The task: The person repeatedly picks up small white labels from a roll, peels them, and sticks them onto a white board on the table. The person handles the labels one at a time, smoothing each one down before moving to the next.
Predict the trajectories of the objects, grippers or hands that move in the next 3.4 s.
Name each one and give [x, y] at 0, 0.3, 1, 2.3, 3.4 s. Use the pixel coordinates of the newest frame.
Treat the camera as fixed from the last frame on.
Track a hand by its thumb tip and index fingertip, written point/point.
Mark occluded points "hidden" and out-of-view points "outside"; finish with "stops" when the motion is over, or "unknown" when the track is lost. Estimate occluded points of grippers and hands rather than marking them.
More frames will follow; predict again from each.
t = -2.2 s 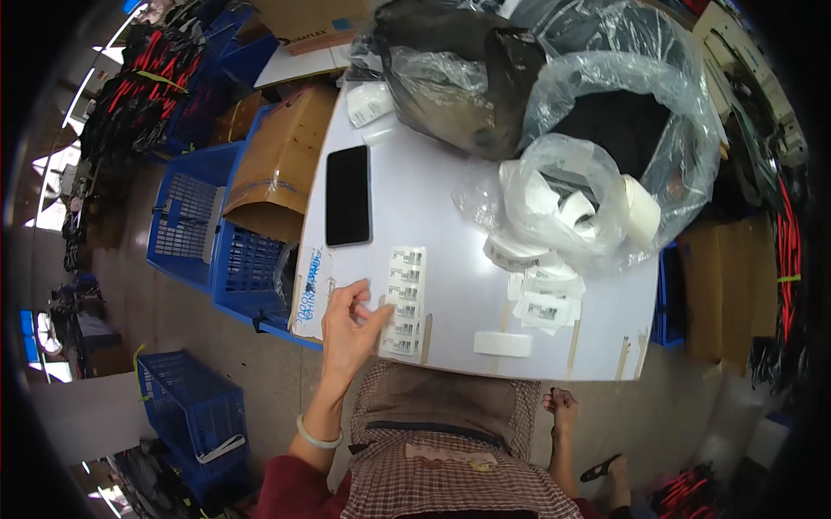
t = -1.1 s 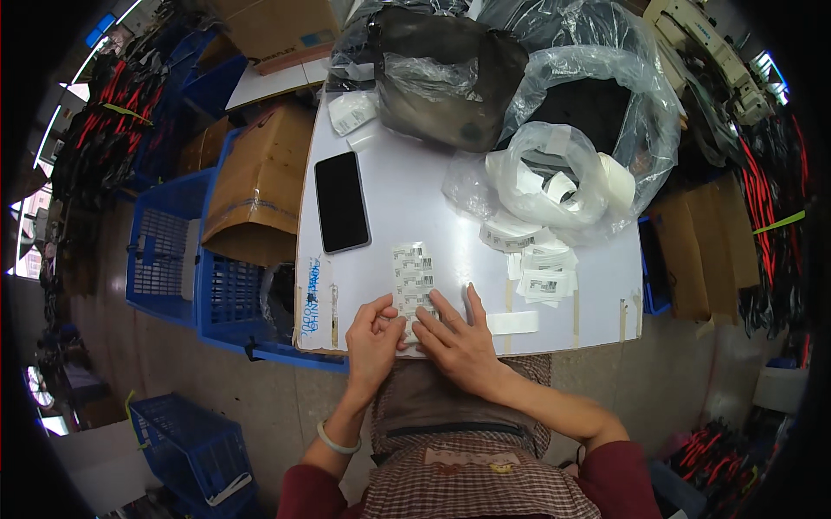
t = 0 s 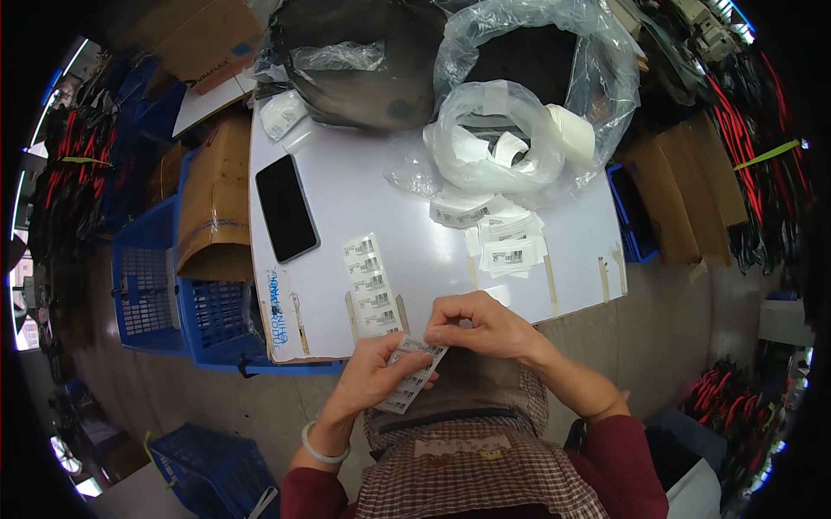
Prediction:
barcode sticker sheet: [408, 375] [436, 369] [458, 366] hidden [459, 325]
barcode sticker: [418, 348] [444, 362] [473, 354] [478, 304] [509, 256]
white fabric tag: [481, 301] [481, 301] [481, 301] [479, 301] [513, 254]
left hand: [425, 355]/[433, 352] [442, 372]/[437, 365] [471, 376]/[462, 354] [468, 311]/[445, 328] [464, 329]/[463, 304]
right hand: [428, 335]/[433, 339] [442, 355]/[443, 365] [484, 365]/[489, 351] [488, 306]/[496, 305] [476, 326]/[476, 306]

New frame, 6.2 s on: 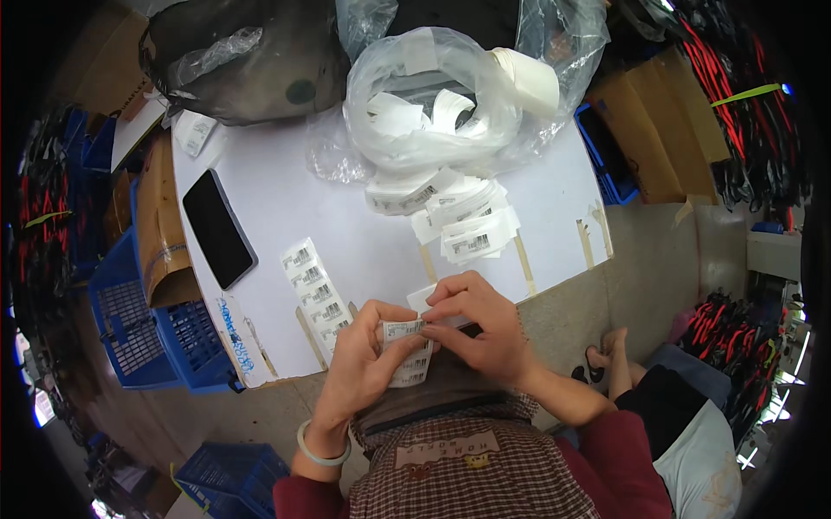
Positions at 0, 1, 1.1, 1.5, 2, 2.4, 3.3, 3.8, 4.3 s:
barcode sticker sheet: [406, 354] hidden hidden hidden [407, 301] [409, 335] [371, 320] [355, 314] [357, 296]
barcode sticker: [405, 330] [439, 299] [439, 299] [445, 294] [466, 240] [480, 234] stops
barcode sticker: hidden hidden hidden hidden hidden [410, 312] [440, 298] [483, 259] [435, 277]
white fabric tag: [428, 297] [428, 297] [428, 297] [443, 292] [467, 240] [480, 233] stops
left hand: [415, 335]/[409, 321] [420, 305]/[404, 320] [419, 305]/[405, 321] [431, 296]/[408, 319] [438, 249]/[426, 266] [419, 321]/[421, 290] [418, 303]/[398, 321] [428, 327]/[405, 323] [425, 321]/[405, 314]
right hand: [431, 330]/[436, 315] [453, 294]/[462, 292] [452, 294]/[461, 292] [460, 285]/[470, 282] [471, 248]/[493, 227] [431, 320]/[433, 300] [456, 292]/[463, 294] [494, 282]/[501, 262] [483, 294]/[457, 275]

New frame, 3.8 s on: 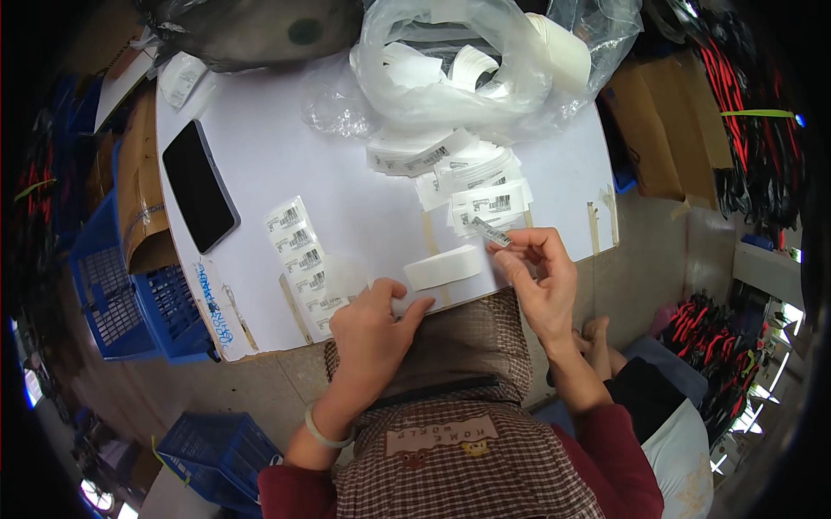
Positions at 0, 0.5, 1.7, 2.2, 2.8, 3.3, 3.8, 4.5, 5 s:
barcode sticker sheet: [345, 283] [348, 263] hidden hidden [417, 305] [392, 320] [392, 323] [418, 304] [445, 284]
barcode sticker: [490, 232] [437, 247] [439, 268] [474, 206] [485, 211] [485, 211] [485, 211] hidden hidden
barcode sticker: hidden hidden hidden hidden [415, 295] [447, 269] [436, 271] [472, 209] [487, 210]
white fabric tag: [443, 269] [443, 269] [438, 265] [473, 205] [491, 209] [491, 209] [491, 209] hidden hidden
white fabric tag: hidden hidden hidden [439, 265] [439, 265] [439, 265] [435, 268] [471, 209] [496, 208]
left hand: [424, 301]/[399, 295] [421, 293]/[400, 286] [424, 271]/[398, 286] [457, 211]/[424, 225] [412, 301]/[410, 284] [408, 283]/[394, 293] [415, 276]/[396, 287] [450, 220]/[419, 234] [443, 246]/[446, 253]
right hand: [499, 257]/[508, 237] [485, 270]/[462, 247] [452, 260]/[466, 263] [488, 201]/[519, 202] [440, 297]/[443, 276] [458, 265]/[467, 264] [448, 264]/[458, 264] [473, 211]/[496, 203] [468, 283]/[487, 264]

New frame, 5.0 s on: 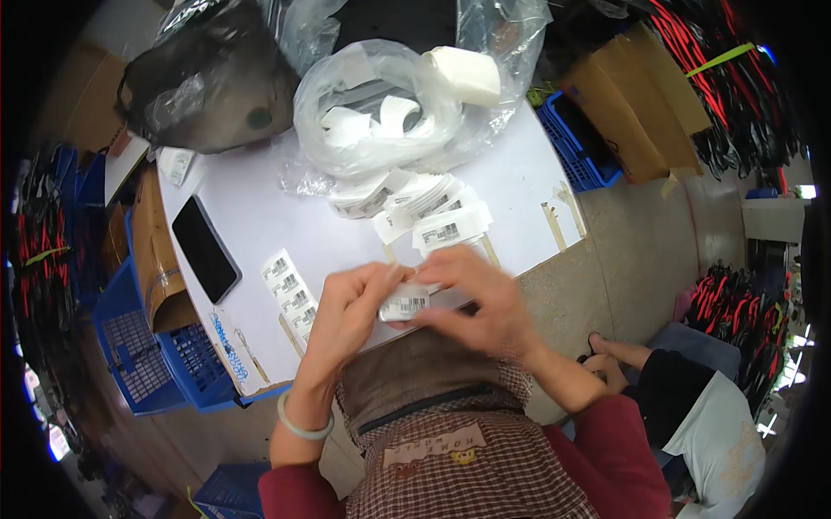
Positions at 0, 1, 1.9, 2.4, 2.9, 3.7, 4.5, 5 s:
barcode sticker sheet: [404, 302] [382, 336] [320, 317] [353, 233] [323, 270] hidden hidden hidden
barcode sticker sheet: [292, 296] [292, 296] [292, 296] [292, 296] [292, 296] [299, 308] [374, 378] [393, 379]
barcode sticker: [404, 306] [419, 291] [408, 296] [439, 232] [422, 234] stops
barcode sticker: hidden hidden hidden hidden hidden hidden [384, 356] [403, 358]
white fabric tag: [416, 288] [416, 288] [409, 291] [441, 230] [430, 227] stops
left hand: [396, 271]/[407, 277] [388, 325]/[384, 322] [404, 297]/[385, 313] [430, 242]/[407, 257] [363, 295]/[374, 280] [300, 320]/[285, 309] [389, 362]/[391, 359] [404, 364]/[395, 349]
right hand: [420, 298]/[433, 279] [441, 288]/[445, 282] [423, 286]/[429, 283] [447, 225]/[475, 211] [413, 256]/[415, 256] [335, 332]/[308, 312] [381, 346]/[387, 338] [394, 351]/[399, 358]

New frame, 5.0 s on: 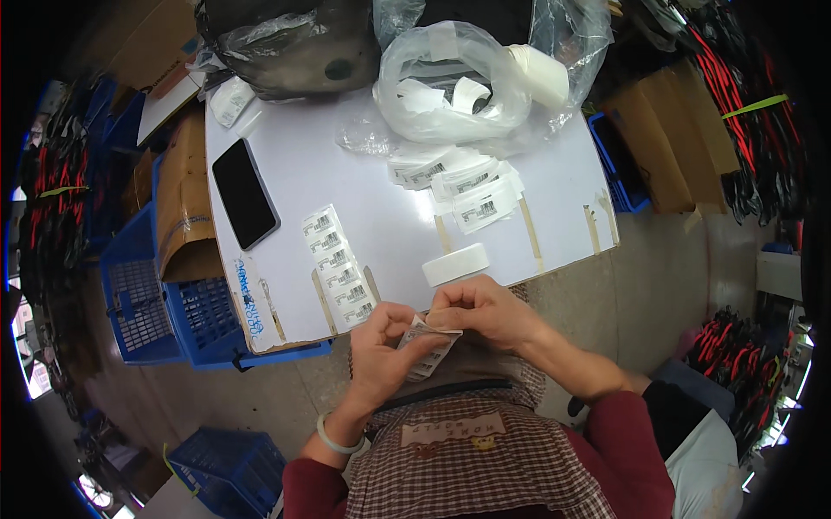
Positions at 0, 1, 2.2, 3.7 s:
barcode sticker sheet: [427, 348] [408, 330] hidden [405, 334]
barcode sticker: [438, 330] [455, 274] [468, 224] [479, 218]
white fabric tag: [456, 265] [456, 265] [468, 222] [486, 214]
left hand: [437, 337]/[430, 321] [431, 278]/[416, 293] [458, 222]/[428, 237] [432, 276]/[414, 293]
right hand: [433, 319]/[433, 330] [472, 266]/[479, 267] [480, 209]/[498, 206] [466, 266]/[474, 269]

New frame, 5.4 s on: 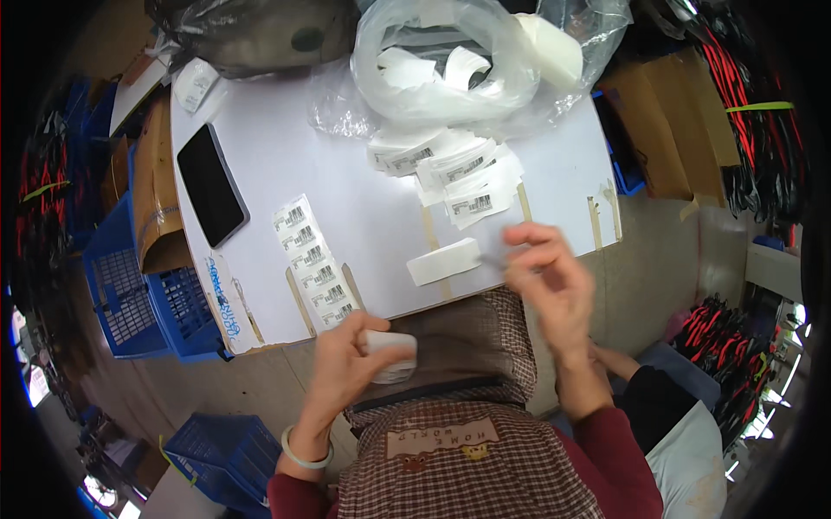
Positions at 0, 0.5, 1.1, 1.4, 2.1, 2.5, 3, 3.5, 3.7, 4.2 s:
barcode sticker sheet: [390, 356] [368, 277] [366, 274] [390, 340] hidden hidden [414, 299] [372, 329] [395, 322] [402, 322]
barcode sticker: [493, 261] [448, 234] [438, 230] [449, 272] [441, 269] [470, 199] [477, 204] stops
barcode sticker: hidden hidden hidden hidden hidden hidden [410, 271] [450, 269] [441, 267] [438, 267]
white fabric tag: [444, 262] [444, 262] [444, 262] [444, 262] [439, 261] [470, 199] [480, 202] stops
left hand: [392, 337]/[386, 333] [431, 300]/[406, 289] [424, 291]/[403, 283] [416, 274]/[401, 291] [430, 265]/[406, 288] [448, 207]/[419, 222] [415, 279]/[417, 257] [388, 301]/[388, 300] [415, 272]/[399, 287] [429, 265]/[401, 281]
right hand: [502, 271]/[506, 256] [492, 281]/[467, 239] [487, 267]/[458, 234] [467, 270]/[472, 269] [456, 260]/[465, 259] [481, 196]/[507, 188] [434, 276]/[435, 257] [467, 264]/[470, 263] [454, 259]/[457, 263] [453, 257]/[457, 256]

